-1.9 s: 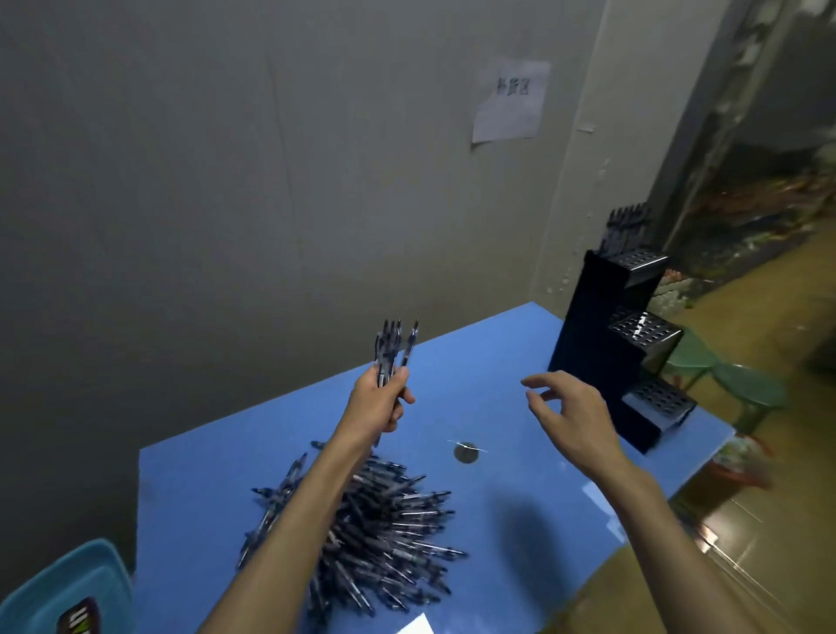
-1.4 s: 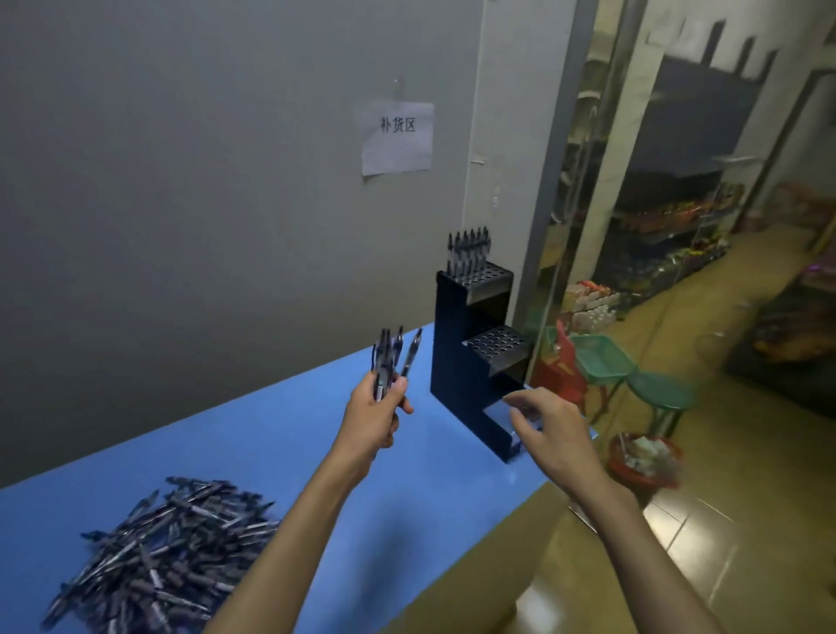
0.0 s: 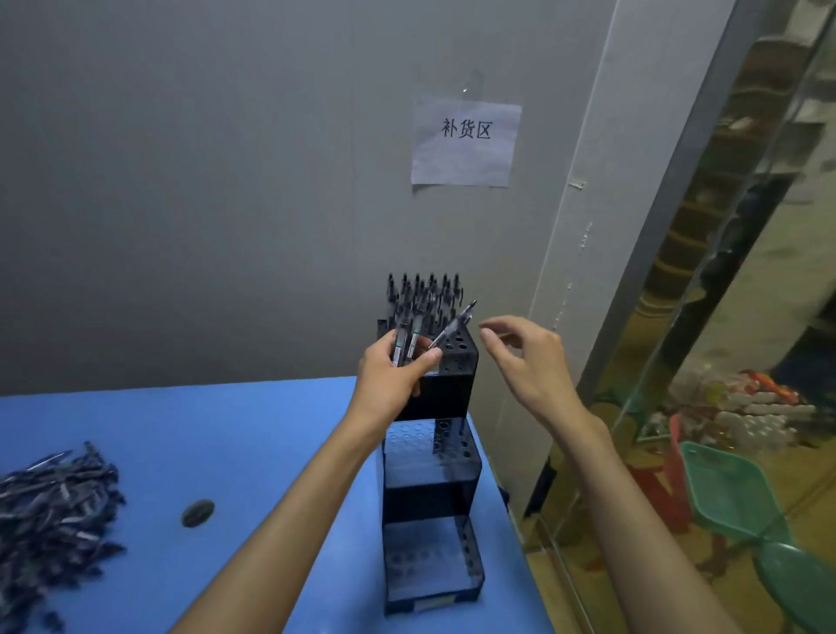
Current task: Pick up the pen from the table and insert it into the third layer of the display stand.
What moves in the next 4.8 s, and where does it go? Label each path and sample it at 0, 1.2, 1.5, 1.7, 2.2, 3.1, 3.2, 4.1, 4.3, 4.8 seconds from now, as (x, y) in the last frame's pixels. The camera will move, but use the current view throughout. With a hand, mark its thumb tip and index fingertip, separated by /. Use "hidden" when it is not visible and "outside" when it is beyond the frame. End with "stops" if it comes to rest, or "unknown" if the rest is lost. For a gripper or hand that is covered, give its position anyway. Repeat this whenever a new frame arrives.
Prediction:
bunch of black pens: (408, 340) (350, 326) (354, 321) (356, 321) (370, 318) (350, 320) (351, 320) (309, 322) (316, 323) (344, 325)
black pen: (448, 331) (472, 287) (463, 307) (465, 307) hidden hidden hidden hidden hidden hidden
left hand: (437, 349)/(428, 350) (364, 336)/(374, 343) (370, 333)/(372, 345) (371, 338)/(369, 348) (388, 326)/(391, 342) (371, 328)/(370, 334) (373, 327)/(370, 330) (313, 336)/(329, 335) (322, 338)/(337, 342) (379, 334)/(372, 330)
right hand: (485, 329)/(481, 324) (480, 269)/(478, 272) (467, 294)/(466, 295) (472, 296)/(472, 299) (406, 291)/(407, 300) (391, 293)/(399, 314) (393, 296)/(394, 314) (394, 292)/(393, 292) (395, 303)/(395, 300) (403, 283)/(404, 299)

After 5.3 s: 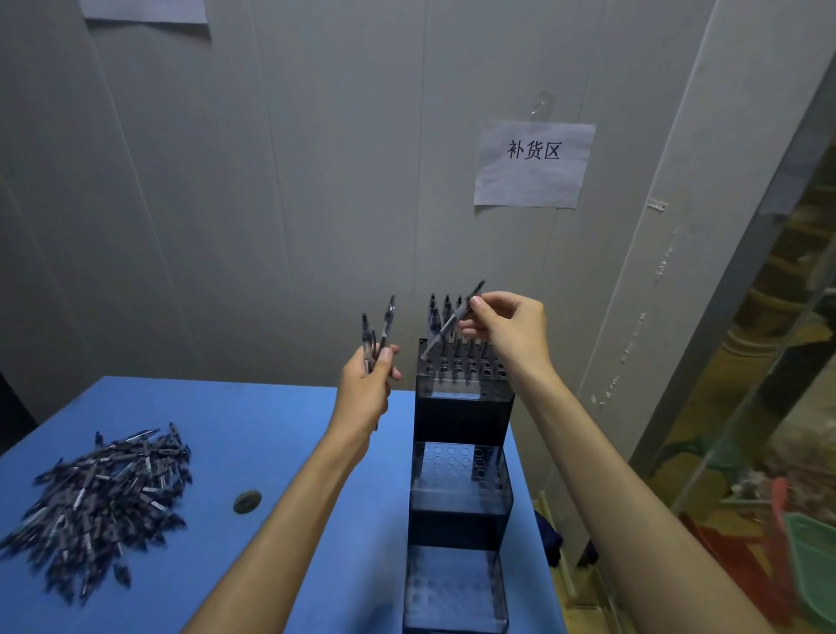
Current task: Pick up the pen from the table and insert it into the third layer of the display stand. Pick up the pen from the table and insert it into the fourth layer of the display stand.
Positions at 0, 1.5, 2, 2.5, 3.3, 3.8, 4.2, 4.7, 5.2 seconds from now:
bunch of black pens: (376, 341) (411, 348) hidden hidden hidden hidden hidden hidden hidden
black pen: hidden (449, 335) (481, 316) (458, 339) hidden hidden hidden hidden hidden
black pen: hidden hidden (381, 339) (382, 336) (440, 331) (495, 312) (483, 332) hidden hidden
left hand: (385, 349)/(399, 351) (441, 351)/(437, 347) (388, 343)/(385, 349) (386, 348)/(389, 360) (438, 337)/(443, 340) (426, 353)/(413, 325) (424, 365)/(411, 330) (403, 377)/(389, 346) (264, 460)/(246, 427)
right hand: (475, 301)/(467, 306) (469, 311)/(465, 318) (487, 286)/(486, 284) (453, 319)/(462, 315) (455, 314)/(452, 318) (507, 297)/(504, 292) (483, 319)/(483, 313) (475, 341)/(471, 340) (322, 421)/(320, 411)

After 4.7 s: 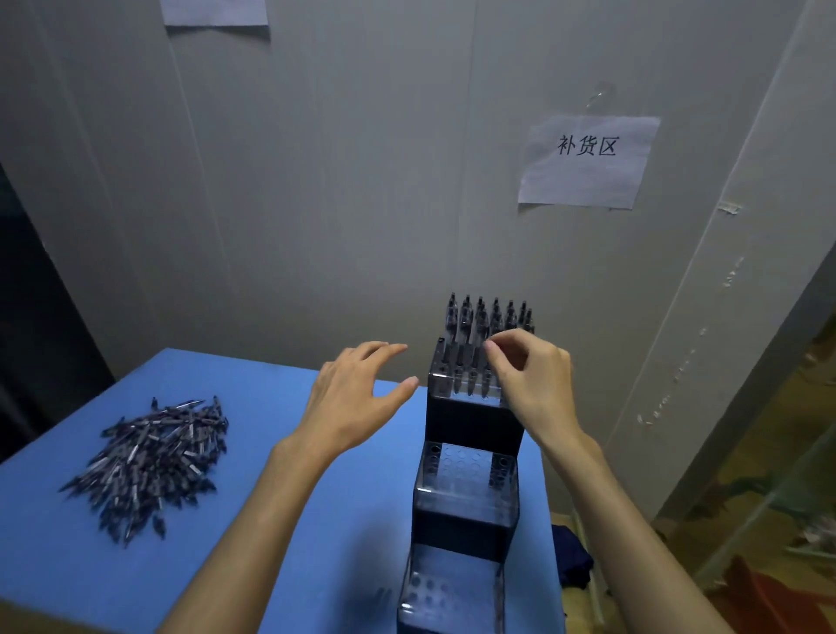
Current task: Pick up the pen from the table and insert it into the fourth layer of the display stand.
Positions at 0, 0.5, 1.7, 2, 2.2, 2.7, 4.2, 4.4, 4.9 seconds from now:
left hand: (411, 374)/(403, 342) (274, 440)/(263, 407) (10, 495)/(27, 471) (29, 472)/(43, 461) (51, 468)/(65, 466) (98, 450)/(88, 463) (82, 448)/(86, 451) (95, 459)/(87, 461) (90, 459)/(80, 462)
right hand: (490, 344)/(486, 343) (330, 409)/(330, 400) (127, 468)/(138, 459) (133, 453)/(143, 447) (141, 453)/(148, 447) (150, 453)/(157, 452) (149, 471)/(157, 468) (148, 467)/(155, 463) (150, 473)/(162, 467)

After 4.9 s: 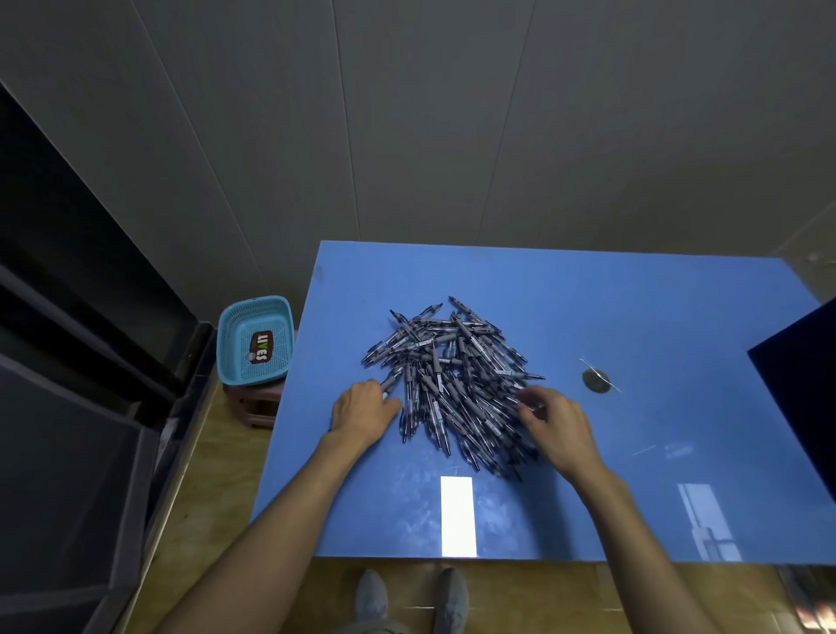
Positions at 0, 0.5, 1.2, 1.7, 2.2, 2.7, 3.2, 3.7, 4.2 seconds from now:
bunch of black pens: (391, 383) (399, 382) (392, 388) (355, 368) (355, 378) (367, 333) (518, 286) (799, 371) outside
left hand: (390, 398)/(375, 402) (417, 392)/(397, 397) (401, 412)/(378, 414) (378, 380)/(358, 388) (377, 369)/(360, 388) (386, 342)/(381, 345) (536, 305)/(518, 323) (812, 401)/(796, 407) outside
right hand: (519, 407)/(516, 396) (522, 407)/(520, 397) (519, 414)/(516, 406) (460, 378)/(457, 368) (472, 387)/(465, 379) (489, 379)/(484, 374) (627, 363)/(621, 351) outside outside

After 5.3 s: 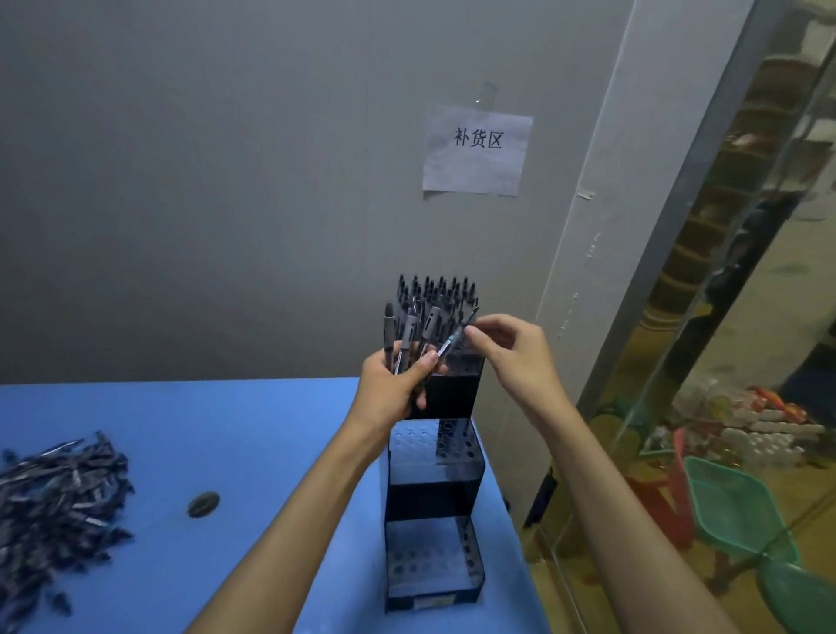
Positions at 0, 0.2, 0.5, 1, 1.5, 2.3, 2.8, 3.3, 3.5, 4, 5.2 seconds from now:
bunch of black pens: (406, 341) (406, 332) (385, 326) (365, 332) (371, 335) (388, 316) (376, 308) (368, 326) (364, 327) (355, 329) (335, 329)
black pen: (453, 339) (458, 320) (487, 291) (467, 304) (468, 321) hidden hidden hidden hidden hidden hidden
black pen: hidden hidden hidden (383, 320) (404, 328) (430, 338) (487, 294) (481, 303) (475, 316) hidden hidden
black pen: hidden hidden hidden hidden hidden hidden hidden hidden hidden (395, 317) (421, 295)
left hand: (432, 353)/(433, 354) (432, 336)/(433, 342) (407, 335)/(410, 351) (386, 340)/(386, 345) (396, 347)/(398, 347) (435, 338)/(418, 331) (405, 310)/(400, 325) (385, 329)/(397, 343) (383, 333)/(383, 344) (382, 335)/(385, 341) (346, 336)/(360, 337)
right hand: (467, 331)/(466, 328) (474, 308)/(474, 308) (504, 272)/(502, 271) (474, 283)/(470, 280) (466, 308)/(465, 305) (438, 337)/(432, 327) (489, 300)/(486, 299) (477, 310)/(482, 303) (470, 323)/(473, 315) (483, 287)/(481, 285) (415, 304)/(424, 296)

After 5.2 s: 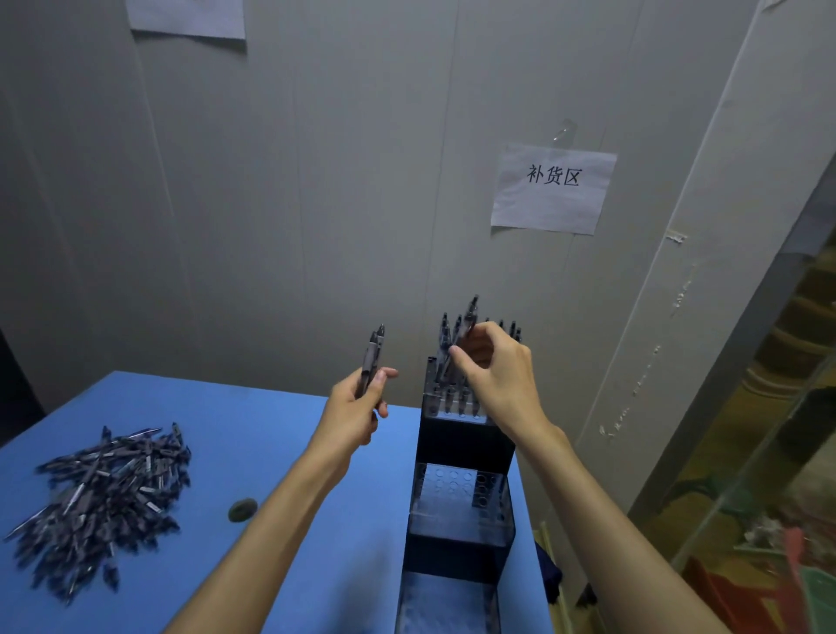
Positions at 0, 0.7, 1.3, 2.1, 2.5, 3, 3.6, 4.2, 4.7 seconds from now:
black pen: (460, 337) (453, 345) (441, 369) hidden hidden hidden hidden hidden hidden
black pen: hidden hidden (393, 343) (424, 368) (449, 343) (472, 341) (456, 376) hidden hidden
black pen: hidden hidden hidden (398, 347) (409, 341) (384, 349) (395, 347) (430, 368) (486, 322)
left hand: (380, 371)/(395, 373) (384, 374)/(398, 369) (389, 362)/(388, 373) (431, 363)/(428, 362) (406, 349)/(410, 361) (380, 361)/(394, 366) (387, 364)/(396, 366) (440, 370)/(439, 362) (417, 376)/(412, 366)
right hand: (453, 346)/(463, 339) (446, 356)/(449, 354) (435, 374)/(440, 365) (437, 370)/(441, 350) (459, 367)/(463, 351) (464, 345)/(469, 343) (449, 376)/(456, 373) (446, 368)/(447, 351) (484, 353)/(487, 338)

